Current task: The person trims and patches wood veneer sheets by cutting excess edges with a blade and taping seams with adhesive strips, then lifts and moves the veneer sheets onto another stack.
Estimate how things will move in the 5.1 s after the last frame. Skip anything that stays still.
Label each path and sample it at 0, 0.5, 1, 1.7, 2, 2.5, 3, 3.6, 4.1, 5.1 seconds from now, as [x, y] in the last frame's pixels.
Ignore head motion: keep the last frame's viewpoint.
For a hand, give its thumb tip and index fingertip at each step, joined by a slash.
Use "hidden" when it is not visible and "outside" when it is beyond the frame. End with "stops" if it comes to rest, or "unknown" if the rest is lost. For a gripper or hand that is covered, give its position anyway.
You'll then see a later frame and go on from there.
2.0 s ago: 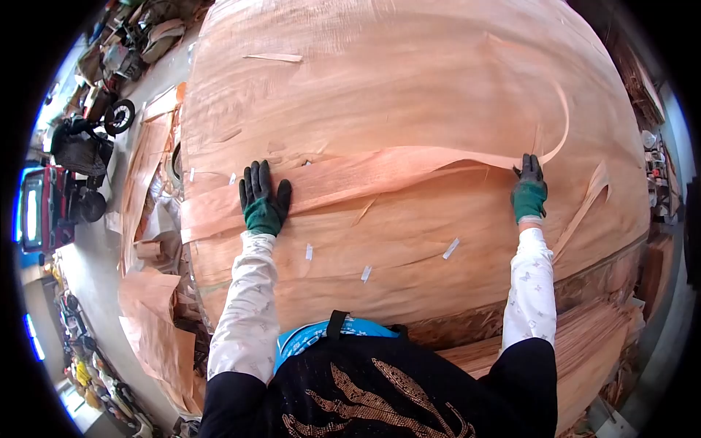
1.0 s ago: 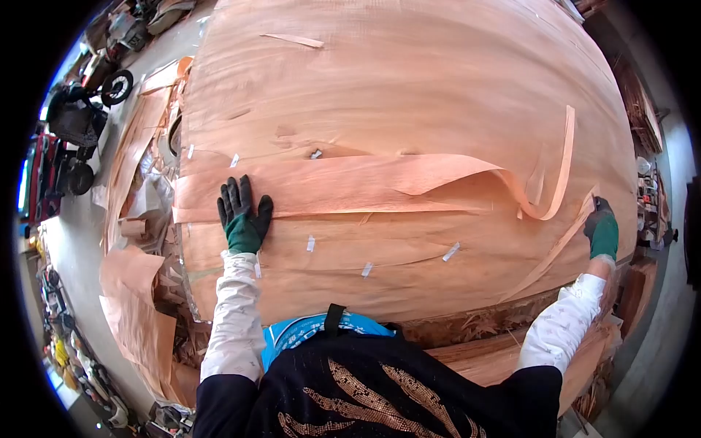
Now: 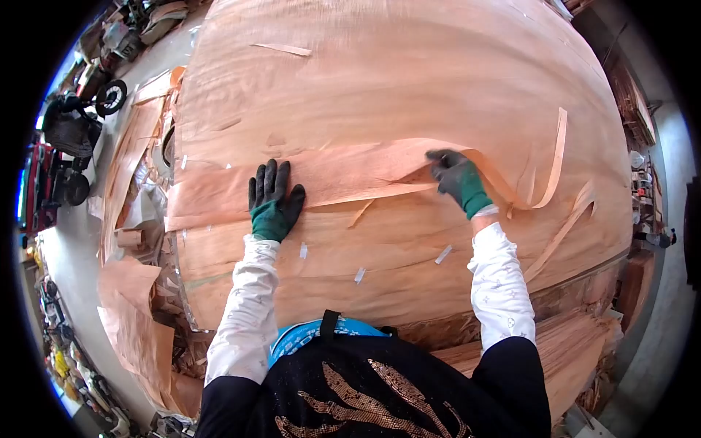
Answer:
wide veneer strip: [337, 173] [320, 177] [333, 174] [333, 163] [316, 150] [275, 95] [287, 80] [332, 175] [308, 175] [342, 173]
small black blade: [430, 157] [454, 152] [461, 174] hidden hidden hidden hidden [492, 185] [479, 178] [450, 164]
left hand: [301, 188]/[284, 163] [236, 219]/[235, 201] [206, 166]/[203, 150] [294, 188]/[280, 146] [197, 204]/[167, 171] [141, 207]/[134, 200] [66, 124]/[62, 125] [289, 167]/[290, 142] [293, 177]/[287, 155] [289, 169]/[276, 146]
right hand: [436, 163]/[430, 150] [462, 158]/[456, 150] [465, 190]/[469, 189] [490, 173]/[487, 173] [523, 155]/[517, 147] [584, 94]/[575, 60] [542, 177]/[539, 164] [498, 194]/[498, 190] [405, 190]/[395, 164] [407, 157]/[403, 152]

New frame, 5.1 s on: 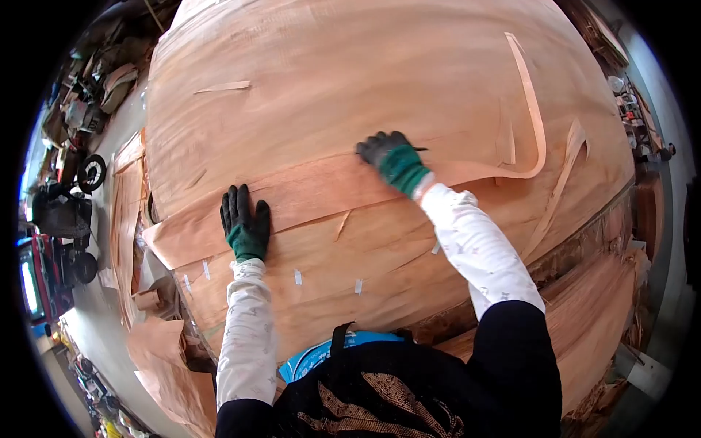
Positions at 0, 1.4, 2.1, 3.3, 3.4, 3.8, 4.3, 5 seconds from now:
wide veneer strip: [312, 192] [310, 196] [275, 196] [256, 282] [271, 286] [248, 306] [242, 264] [206, 414]
small black blade: [418, 149] [440, 172] hidden hidden hidden hidden hidden hidden
left hand: [261, 203]/[242, 186] [253, 205]/[250, 185] [254, 207]/[246, 187] [200, 321]/[199, 323] [207, 330]/[206, 333] [249, 357]/[250, 357] [284, 340]/[269, 330] [178, 419]/[182, 424]
right hand: [372, 156]/[366, 152] [394, 189]/[391, 189] [319, 192]/[317, 180] [357, 317]/[361, 311] [368, 309]/[374, 300] [446, 289]/[445, 287] [541, 272]/[541, 258] [448, 274]/[446, 268]

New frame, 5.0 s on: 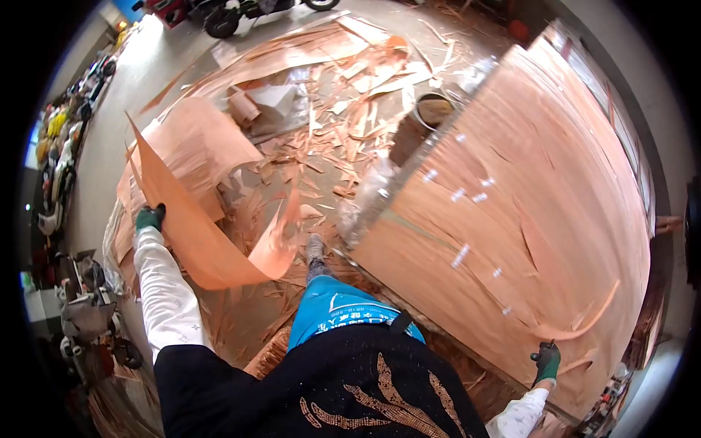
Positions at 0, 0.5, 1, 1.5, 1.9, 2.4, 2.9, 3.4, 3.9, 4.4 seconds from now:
wide veneer strip: [197, 241] [135, 239] [127, 176] [145, 160] [165, 156] [165, 156] [165, 156] hidden hidden hidden
narrow veneer strip with forked end: hidden [397, 83] [397, 83] [397, 83] [397, 83] [397, 83] [394, 90] [353, 59] [284, 83] [258, 130]
left hand: [162, 204]/[153, 212] [99, 195]/[94, 195] [118, 147]/[113, 147] [134, 133]/[126, 137] [194, 87]/[189, 81] [175, 117]/[172, 124] [243, 116]/[240, 121] [289, 86]/[291, 94] [290, 53]/[297, 54] [245, 44]/[266, 47]
right hand: [541, 345]/[541, 342] [460, 208]/[462, 201] [404, 164]/[404, 160] [291, 87]/[294, 90] [275, 108]/[279, 114] [343, 96]/[344, 96] [354, 112]/[356, 113] [321, 93]/[317, 93] [285, 117]/[285, 111] [266, 197]/[266, 194]

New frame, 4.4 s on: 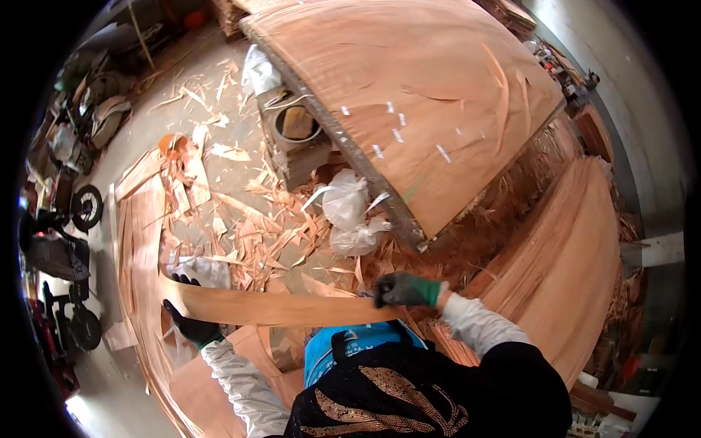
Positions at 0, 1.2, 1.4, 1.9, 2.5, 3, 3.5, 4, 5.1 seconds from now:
narrow veneer strip with forked end: [274, 309] [427, 176] [402, 142] [385, 177] [413, 168] [411, 171] [422, 177] [420, 182] [440, 198]
left hand: [166, 303]/[178, 275] [355, 247]/[341, 232] [346, 231]/[333, 220] [350, 287]/[346, 286] [429, 182]/[417, 171] [417, 176]/[406, 165] [419, 170]/[413, 167] [418, 157]/[422, 159] [428, 218]/[426, 206]
right hand: [386, 300]/[379, 301] [570, 111]/[569, 112] [546, 88]/[546, 89] [515, 89]/[515, 89] [520, 86]/[519, 86] [518, 82]/[516, 82] [461, 150]/[449, 142] [465, 147]/[452, 140] [494, 155]/[489, 155]

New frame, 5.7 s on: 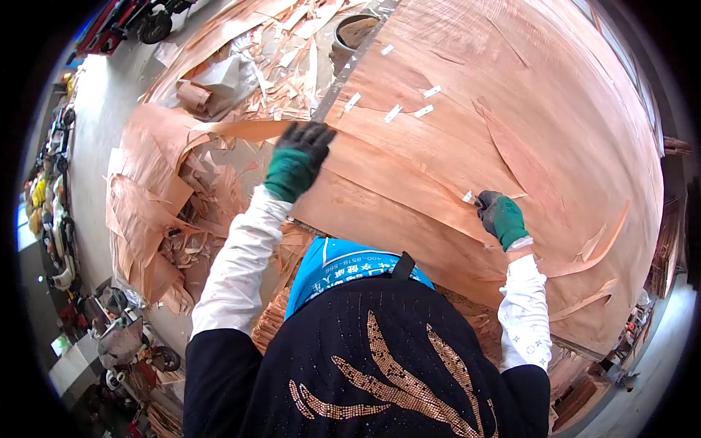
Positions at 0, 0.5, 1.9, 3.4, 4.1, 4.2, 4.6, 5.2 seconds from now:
narrow veneer strip with forked end: [383, 173] [391, 173] [380, 173] [366, 173] [362, 160] [361, 160] [360, 157] [352, 162]
long tapered veneer offcut: hidden hidden hidden hidden [476, 272] [470, 290] [525, 334] hidden
left hand: [323, 148]/[331, 131] [336, 173]/[337, 148] [331, 169]/[320, 138] [307, 158]/[321, 141] [311, 154]/[320, 141] [309, 154]/[321, 142] [309, 150]/[321, 139] [306, 160]/[313, 141]
right hand: [482, 207]/[482, 203] [500, 202]/[499, 194] [446, 200]/[439, 187] [441, 198]/[435, 196] [492, 265]/[498, 249] [480, 282]/[481, 276] [452, 243]/[466, 219] [391, 202]/[393, 169]

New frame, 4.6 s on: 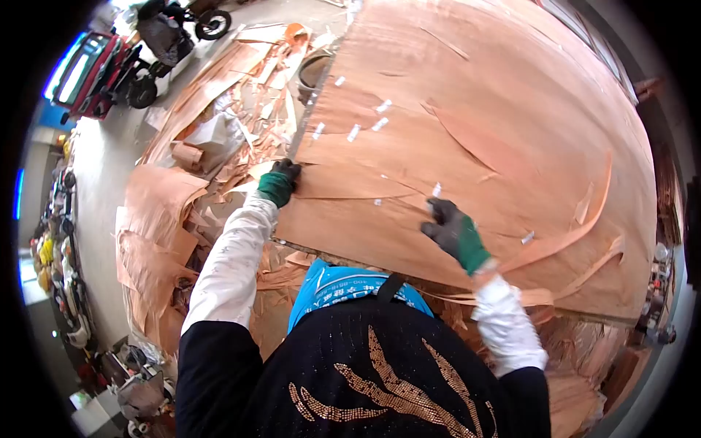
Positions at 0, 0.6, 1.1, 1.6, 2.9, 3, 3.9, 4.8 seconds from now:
narrow veneer strip with forked end: [340, 182] [330, 183] [320, 187] [300, 180] stops
small black blade: hidden hidden hidden [367, 203] hidden hidden [374, 182] [374, 182]
long white tape strip: hidden hidden [237, 139] hidden [239, 101] [251, 114] [292, 84] [578, 108]
left hand: [291, 180]/[298, 169] [286, 186]/[290, 169] [209, 179]/[220, 177] [283, 127]/[285, 139] [194, 84]/[200, 83] [209, 125]/[210, 123] [294, 76]/[299, 75] [308, 69]/[300, 54]
right hand: [424, 226]/[433, 203] [366, 208]/[362, 179] [367, 207]/[363, 181] [345, 177]/[338, 168] [277, 98]/[279, 101] [297, 89]/[301, 89] [306, 63]/[311, 62] [642, 179]/[643, 184]

